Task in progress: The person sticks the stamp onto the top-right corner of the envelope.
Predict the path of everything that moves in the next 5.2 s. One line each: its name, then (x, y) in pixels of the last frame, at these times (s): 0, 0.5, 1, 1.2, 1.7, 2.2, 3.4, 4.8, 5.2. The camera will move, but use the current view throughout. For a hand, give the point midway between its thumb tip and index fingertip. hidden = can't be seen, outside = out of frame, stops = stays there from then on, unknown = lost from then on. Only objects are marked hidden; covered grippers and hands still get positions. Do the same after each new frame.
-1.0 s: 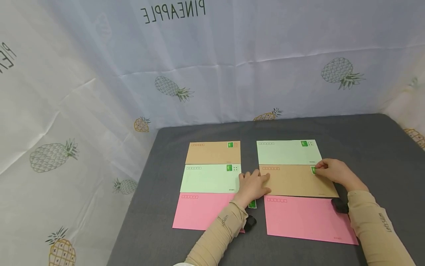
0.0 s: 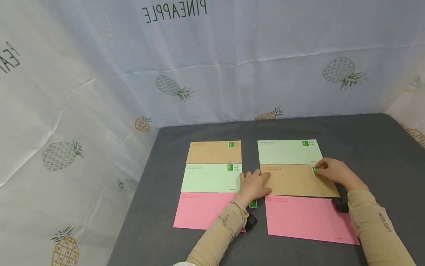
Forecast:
left hand: (273, 184) (272, 183) (271, 183) (270, 182) (267, 181) (256, 184) (219, 204) (204, 211) (192, 213)
right hand: (319, 171) (321, 172) (320, 170) (318, 170) (306, 167) (289, 173) (255, 204) stops

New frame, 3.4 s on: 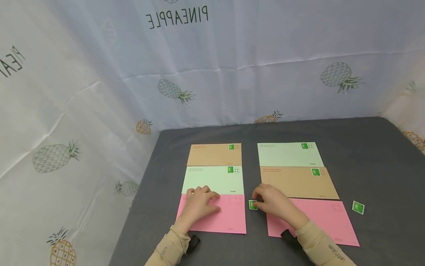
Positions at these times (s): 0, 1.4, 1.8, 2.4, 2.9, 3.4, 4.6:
green postage stamp: (253, 205) (254, 205) (254, 205) (254, 206) (249, 204) (234, 200) (233, 200)
left hand: (219, 206) (205, 213) (193, 214) (184, 216) stops
right hand: (255, 205) (256, 207) (256, 207) (256, 208) (251, 205) (235, 200) (235, 201)

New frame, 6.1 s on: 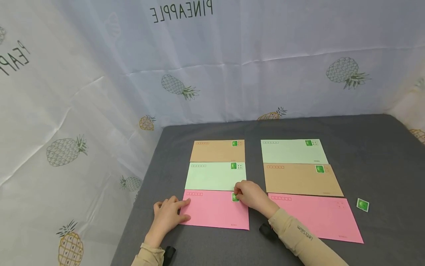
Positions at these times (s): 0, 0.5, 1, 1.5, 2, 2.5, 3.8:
left hand: (188, 211) (188, 212) (188, 212) (188, 212) (189, 211) (189, 211) (229, 195)
right hand: (237, 199) (237, 199) (236, 200) (235, 200) (235, 202) (235, 203) (268, 194)

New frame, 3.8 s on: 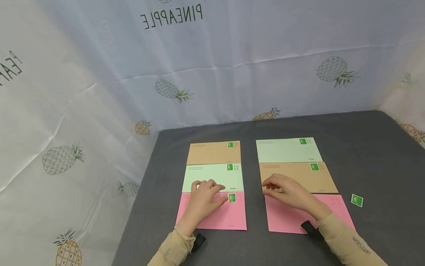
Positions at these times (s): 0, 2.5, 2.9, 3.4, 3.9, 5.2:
green postage stamp: (357, 200) hidden (345, 197) (331, 198) stops
left hand: (225, 196) (284, 222) stops

